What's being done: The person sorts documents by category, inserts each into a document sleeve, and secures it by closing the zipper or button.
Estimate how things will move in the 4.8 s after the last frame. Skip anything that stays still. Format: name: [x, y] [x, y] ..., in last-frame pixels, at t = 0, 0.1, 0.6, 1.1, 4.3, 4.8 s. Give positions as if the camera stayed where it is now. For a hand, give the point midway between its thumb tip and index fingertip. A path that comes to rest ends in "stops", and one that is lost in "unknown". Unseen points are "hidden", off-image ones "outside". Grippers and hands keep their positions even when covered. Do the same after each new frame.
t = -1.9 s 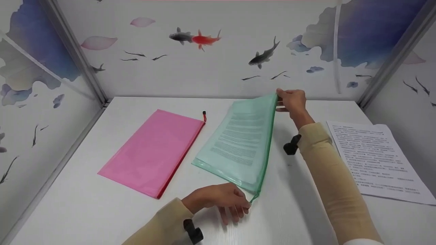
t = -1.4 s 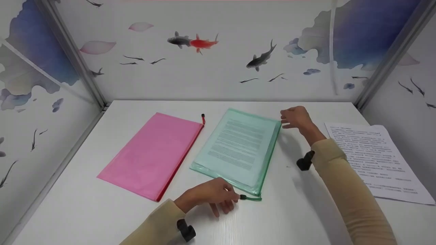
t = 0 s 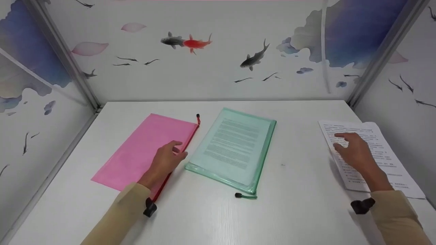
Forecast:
pink zipper document sleeve: [147, 153] [147, 153] [147, 153] [147, 153] [152, 144] [152, 144]
stack of white printed pages: [369, 157] [369, 157] [369, 157] [369, 157] hidden [312, 127]
left hand: [189, 149] [185, 147] [178, 150] [179, 154] [176, 136] [174, 135]
right hand: [336, 140] [346, 142] [378, 151] [398, 163] unknown

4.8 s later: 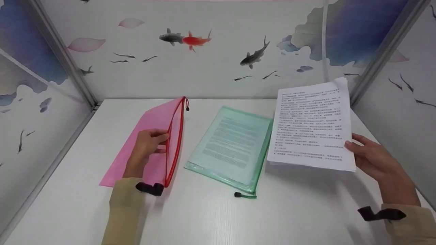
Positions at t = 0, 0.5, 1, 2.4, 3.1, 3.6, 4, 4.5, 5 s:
pink zipper document sleeve: [151, 143] [149, 141] [177, 134] stops
stack of white printed pages: [313, 127] [301, 123] [289, 119] [242, 132] [237, 140] [233, 135] [231, 130] [230, 129] [230, 133]
left hand: [173, 134] [171, 131] [196, 125] [198, 125] stops

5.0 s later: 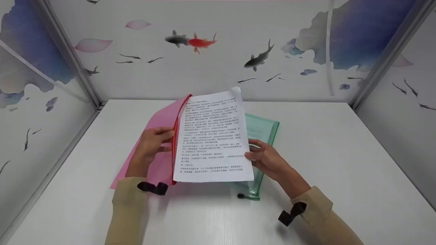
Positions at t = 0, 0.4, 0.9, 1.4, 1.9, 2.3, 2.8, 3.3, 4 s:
stack of white printed pages: [212, 137] [212, 138] [214, 135] [211, 137] [204, 140] [204, 141] [199, 141] [196, 142] [193, 143]
right hand: [245, 148] [246, 145] [248, 142] [244, 144] [236, 149] [237, 150] [231, 151] [225, 151] [217, 153]

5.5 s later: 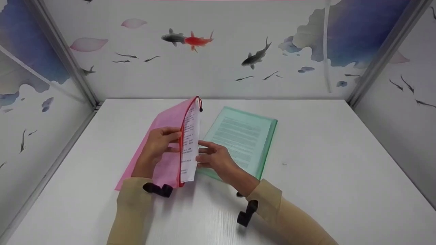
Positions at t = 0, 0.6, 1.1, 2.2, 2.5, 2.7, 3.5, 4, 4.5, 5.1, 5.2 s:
left hand: [186, 131] [187, 131] [188, 131] [185, 131] [184, 130] [184, 130] [185, 131] [184, 131] [187, 134] [192, 143] [193, 143]
right hand: [200, 150] [196, 151] [192, 152] [192, 153] [196, 148] [197, 138] [201, 96] [201, 89] [202, 96] [205, 99] [205, 100]

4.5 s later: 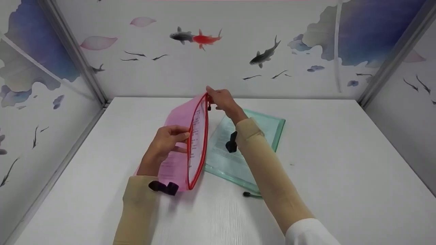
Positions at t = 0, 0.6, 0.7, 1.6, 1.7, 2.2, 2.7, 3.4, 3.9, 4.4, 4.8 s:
stack of white printed pages: [194, 142] [196, 148] [197, 148] [168, 147] [168, 146] [169, 146] [170, 146] [171, 146] [173, 145] [178, 143] [179, 143]
left hand: [195, 132] [199, 141] [200, 142] [208, 141] [209, 138] [215, 122] [215, 118] [215, 119] [215, 129] [213, 149] [209, 161]

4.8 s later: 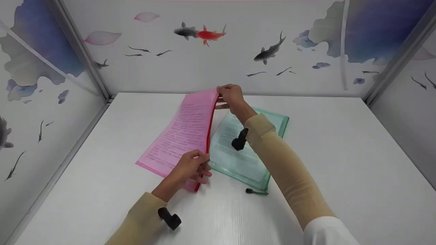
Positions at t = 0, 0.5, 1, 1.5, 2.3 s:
pink zipper document sleeve: [183, 139] [183, 139] [189, 135] [193, 133] [190, 138]
stack of white printed pages: [182, 139] [183, 139] [188, 135] [193, 133] [189, 138]
left hand: [212, 158] [208, 170] [202, 190] [194, 203] [189, 207]
right hand: [220, 90] [220, 90] [225, 86] [229, 83] [230, 89]

